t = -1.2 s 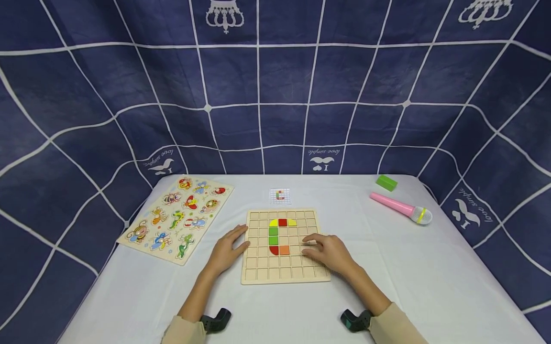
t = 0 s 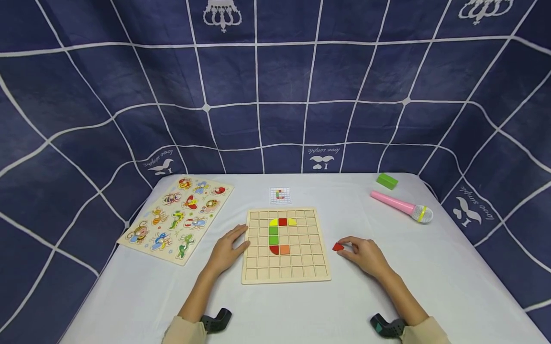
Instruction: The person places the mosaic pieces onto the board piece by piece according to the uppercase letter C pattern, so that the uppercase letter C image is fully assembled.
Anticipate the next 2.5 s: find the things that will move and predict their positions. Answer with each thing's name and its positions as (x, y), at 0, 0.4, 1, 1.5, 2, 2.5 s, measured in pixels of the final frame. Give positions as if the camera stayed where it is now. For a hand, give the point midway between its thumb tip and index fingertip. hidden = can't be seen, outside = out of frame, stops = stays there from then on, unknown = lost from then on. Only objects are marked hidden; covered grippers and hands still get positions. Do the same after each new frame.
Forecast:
red quarter-circle mosaic piece: (337, 247) (336, 248) (338, 245) (331, 239) (301, 246) hidden
right hand: (337, 252) (331, 254) (338, 249) (329, 244) (299, 250) unknown

